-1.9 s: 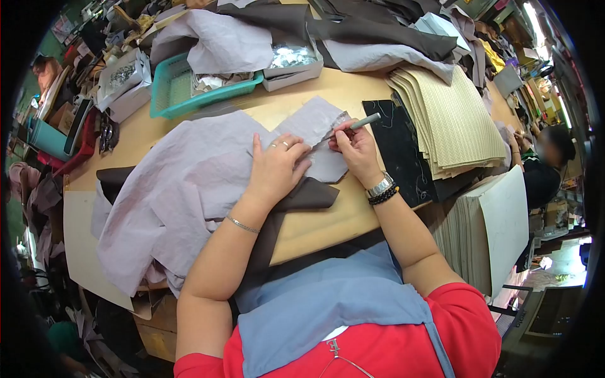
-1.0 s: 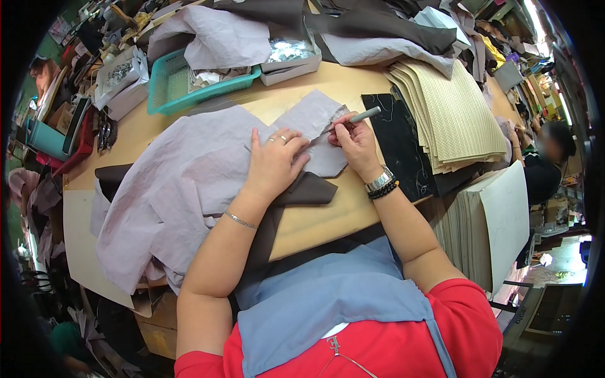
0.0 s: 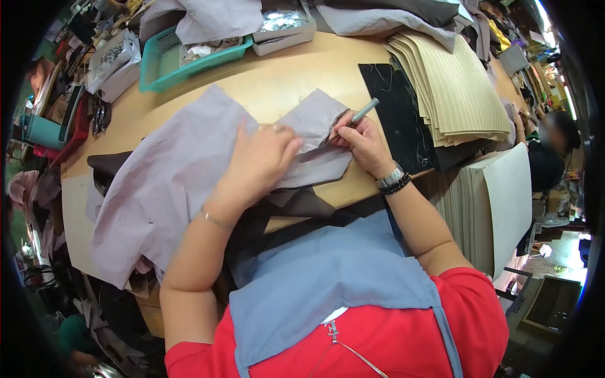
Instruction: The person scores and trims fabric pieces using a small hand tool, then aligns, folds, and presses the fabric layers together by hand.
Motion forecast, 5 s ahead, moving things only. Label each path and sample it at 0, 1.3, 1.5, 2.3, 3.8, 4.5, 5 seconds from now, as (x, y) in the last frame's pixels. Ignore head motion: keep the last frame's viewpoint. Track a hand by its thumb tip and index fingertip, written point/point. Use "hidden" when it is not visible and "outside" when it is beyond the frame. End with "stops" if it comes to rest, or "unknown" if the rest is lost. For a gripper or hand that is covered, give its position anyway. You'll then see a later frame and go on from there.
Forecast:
gray-handled pointed hand tool: (355, 118) (355, 108) (350, 110) (345, 110) (342, 114) (335, 116) (324, 110)
right hand: (338, 130)/(336, 129) (335, 113)/(334, 111) (332, 115)/(330, 113) (328, 116)/(324, 115) (328, 117)/(327, 114) (322, 117)/(322, 115) (312, 113)/(313, 115)

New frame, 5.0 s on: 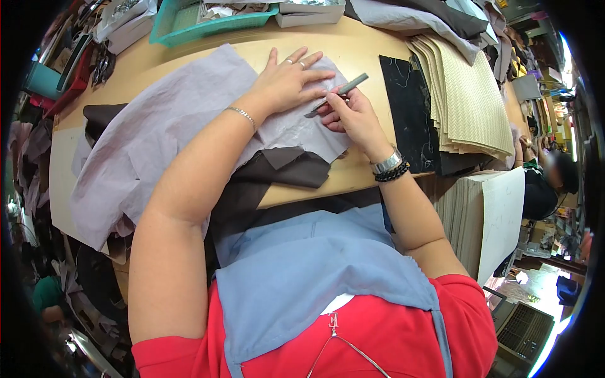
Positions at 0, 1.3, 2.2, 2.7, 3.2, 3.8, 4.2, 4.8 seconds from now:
gray-handled pointed hand tool: (340, 92) (353, 112) (350, 109) (339, 108) (349, 118) (342, 107) (326, 104) (348, 106)
right hand: (328, 93)/(327, 95) (342, 111)/(340, 111) (336, 109)/(334, 107) (326, 109)/(323, 108) (328, 133)/(323, 131) (328, 111)/(327, 109) (312, 109)/(310, 113) (335, 108)/(330, 107)

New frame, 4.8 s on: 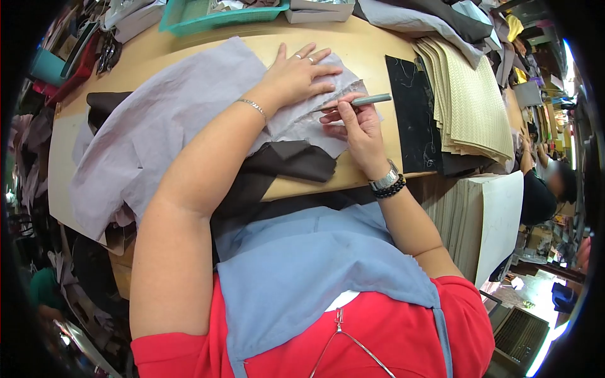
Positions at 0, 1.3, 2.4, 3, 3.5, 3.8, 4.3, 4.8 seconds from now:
gray-handled pointed hand tool: (355, 102) (328, 106) (330, 111) (319, 118) (333, 124) (419, 83) (412, 94) (412, 94)
right hand: (343, 103)/(338, 102) (312, 111)/(309, 114) (318, 114)/(315, 111) (305, 124)/(301, 120) (323, 130)/(315, 135) (411, 97)/(413, 94) (340, 124)/(335, 109) (339, 123)/(331, 111)

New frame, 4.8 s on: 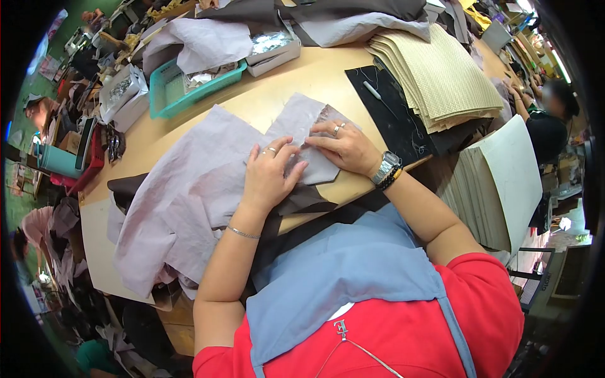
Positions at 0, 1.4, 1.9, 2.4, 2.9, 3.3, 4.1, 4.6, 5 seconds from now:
left hand: (304, 165)/(296, 152) (305, 170)/(299, 155) (305, 168)/(298, 152) (308, 171)/(299, 149) (306, 152)/(299, 145) (307, 148)/(303, 143) (315, 135)/(312, 130) (317, 133)/(318, 130) (317, 130)/(327, 123)
right hand: (321, 149)/(310, 141) (319, 155)/(308, 147) (315, 153)/(306, 143) (321, 142)/(322, 134) (323, 139)/(330, 136) (325, 137)/(331, 133) (332, 134)/(340, 124) (348, 123)/(349, 119) (349, 126)/(351, 122)

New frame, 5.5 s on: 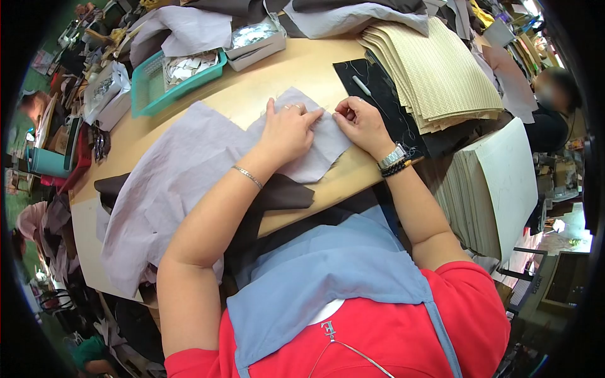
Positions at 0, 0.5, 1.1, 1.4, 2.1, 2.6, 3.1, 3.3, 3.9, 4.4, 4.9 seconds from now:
left hand: (304, 128)/(319, 113) (305, 127)/(311, 122) (308, 130)/(311, 124) (308, 133)/(309, 127) (294, 144)/(294, 139) (292, 146)/(293, 143) (291, 146)/(290, 144) (287, 153)/(287, 149) (283, 164)/(281, 160) (275, 179)/(274, 173) (271, 184)/(269, 177)
right hand: (337, 117)/(340, 112) (332, 124)/(324, 112) (330, 123)/(323, 114) (332, 125)/(323, 115) (329, 135)/(315, 124) (324, 140)/(309, 127) (322, 146)/(304, 132) (319, 147)/(302, 134) (316, 154)/(297, 141) (310, 162)/(292, 148) (303, 170)/(284, 156)

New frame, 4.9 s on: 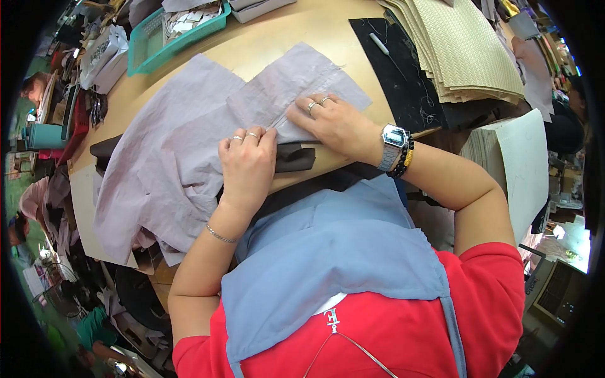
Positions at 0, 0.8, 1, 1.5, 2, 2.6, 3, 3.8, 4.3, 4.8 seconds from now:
lavender and dark brown seamed fabric piece: (201, 134) (197, 133) (199, 133) (193, 137) (191, 138) (188, 138) (187, 137) (190, 137) (190, 136) (196, 135)
left hand: (274, 140)/(272, 132) (267, 122)/(261, 126) (268, 123)/(260, 125) (259, 132)/(256, 127) (257, 153)/(254, 143) (254, 151)/(255, 139) (257, 138)/(249, 137) (258, 137)/(251, 138) (252, 133)/(246, 135) (278, 131)/(271, 129)
right hand: (310, 126)/(290, 110) (308, 140)/(285, 121) (306, 135)/(284, 120) (303, 136)/(278, 123) (273, 138)/(269, 131) (263, 132)/(266, 125) (277, 147)/(277, 137) (280, 146)/(269, 135) (282, 148)/(267, 139) (298, 146)/(291, 127)

